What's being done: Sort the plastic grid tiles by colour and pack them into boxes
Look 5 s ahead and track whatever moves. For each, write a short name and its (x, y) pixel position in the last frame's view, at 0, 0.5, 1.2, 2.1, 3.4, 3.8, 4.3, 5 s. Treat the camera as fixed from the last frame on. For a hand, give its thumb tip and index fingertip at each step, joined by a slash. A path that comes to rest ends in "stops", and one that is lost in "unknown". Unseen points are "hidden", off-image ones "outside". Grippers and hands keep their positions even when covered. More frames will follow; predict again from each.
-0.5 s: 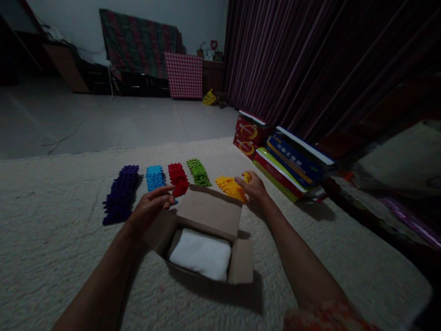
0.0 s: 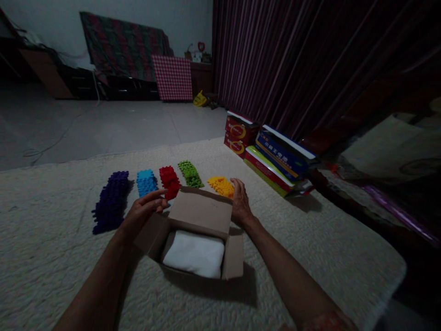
open cardboard box with white lining: (196, 245) (196, 245) (196, 245) (196, 245) (199, 243) (197, 250) (196, 250) (186, 254)
bunch of yellow grid tiles: (232, 190) (232, 191) (232, 194) (188, 197) hidden (175, 233) (178, 233) (166, 251)
left hand: (164, 200)/(166, 192) (164, 200)/(166, 192) (162, 200)/(164, 192) (165, 200)/(171, 186) (167, 239)/(176, 229) (173, 238)/(178, 203) (148, 243)/(151, 245) (148, 223)/(148, 225)
right hand: (226, 200)/(230, 180) (232, 201)/(234, 183) (227, 198)/(232, 185) (180, 207)/(177, 179) (192, 257)/(185, 260) (179, 229)/(170, 231) (188, 230)/(186, 231) (178, 245)/(173, 253)

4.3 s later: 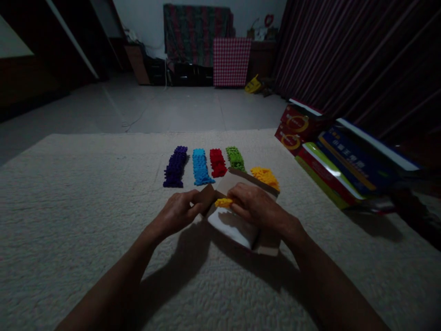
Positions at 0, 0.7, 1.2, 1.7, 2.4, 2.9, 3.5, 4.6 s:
open cardboard box with white lining: (236, 222) (226, 223) (224, 222) (219, 216) (225, 233) (215, 225) (214, 229) (211, 225)
bunch of yellow grid tiles: (224, 203) (214, 213) (210, 200) (216, 198) (224, 201) (226, 198) (230, 206) (225, 200)
left hand: (201, 203)/(202, 205) (202, 189)/(200, 191) (209, 188)/(213, 169) (198, 184)/(206, 166) (210, 185)/(212, 187) (187, 204)/(195, 185) (199, 193)/(212, 173) (208, 193)/(215, 185)
right hand: (233, 204)/(231, 204) (223, 213)/(218, 216) (219, 196)/(209, 197) (227, 197)/(223, 199) (236, 200)/(235, 203) (240, 199)/(239, 204) (240, 204)/(236, 207) (233, 199)/(226, 198)

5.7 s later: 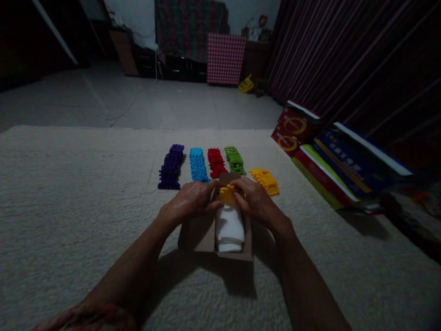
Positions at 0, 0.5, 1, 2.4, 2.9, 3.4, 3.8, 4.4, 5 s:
left hand: (220, 203)/(216, 188) (215, 190)/(216, 181) (216, 191)/(218, 187) (214, 185)/(220, 183) (222, 191)/(222, 191) stops

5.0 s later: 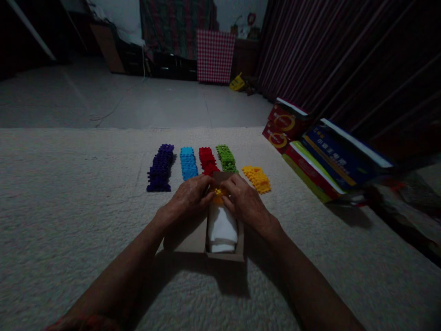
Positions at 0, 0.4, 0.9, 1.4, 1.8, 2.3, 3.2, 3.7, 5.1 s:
bunch of yellow grid tiles: (218, 197) (219, 197) (220, 194) (221, 194) (221, 195) (221, 193) (224, 191) (223, 191) (224, 188)
left hand: (212, 192)/(214, 189) (213, 191)/(213, 192) (215, 190)/(215, 190) (214, 190)/(214, 190) (214, 192)/(214, 189) (215, 192)/(215, 185) (218, 193)/(217, 187) (219, 191)/(219, 188) (216, 184)/(217, 175)
right hand: (227, 194)/(221, 192) (227, 198)/(221, 195) (226, 195)/(220, 193) (228, 194)/(223, 192) (227, 193)/(223, 194) (228, 191)/(225, 192) (228, 193)/(229, 192) (226, 191)/(225, 192) (259, 184)/(267, 176)

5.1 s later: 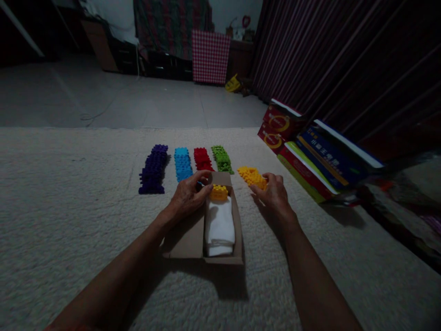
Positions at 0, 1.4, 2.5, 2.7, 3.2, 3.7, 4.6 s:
bunch of yellow grid tiles: (261, 183) (216, 203) (218, 195) stops
bunch of yellow grid tiles: hidden hidden (257, 185) (257, 183) (254, 178) (242, 191) (222, 202)
left hand: (210, 186)/(212, 176) (208, 185)/(213, 186) (209, 187)/(214, 185) (209, 187)/(214, 185) (208, 186)/(214, 187) (209, 189)/(212, 190) (210, 189)/(213, 192)
right hand: (254, 185)/(262, 176) (221, 204)/(220, 208) (256, 181)/(263, 173) (250, 186)/(260, 175) (251, 181)/(257, 171) (244, 191)/(240, 181) (232, 195)/(224, 190)

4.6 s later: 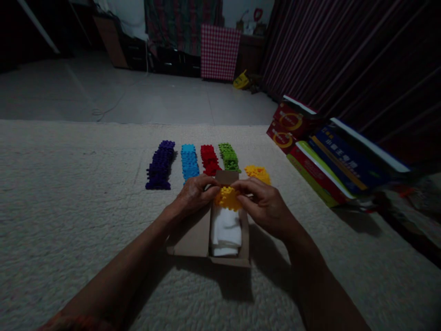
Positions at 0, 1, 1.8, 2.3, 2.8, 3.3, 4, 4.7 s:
bunch of yellow grid tiles: (229, 201) (220, 199) (225, 201) stops
bunch of yellow grid tiles: hidden (262, 184) (262, 184) (264, 182) (264, 176) (231, 200) (222, 201) (223, 204)
right hand: (241, 195)/(232, 189) (224, 198)/(222, 199) (253, 180)/(250, 176) (256, 187)/(266, 177) (254, 183)/(266, 170) (238, 199)/(231, 195) (227, 205)/(224, 206) (232, 200)/(229, 202)

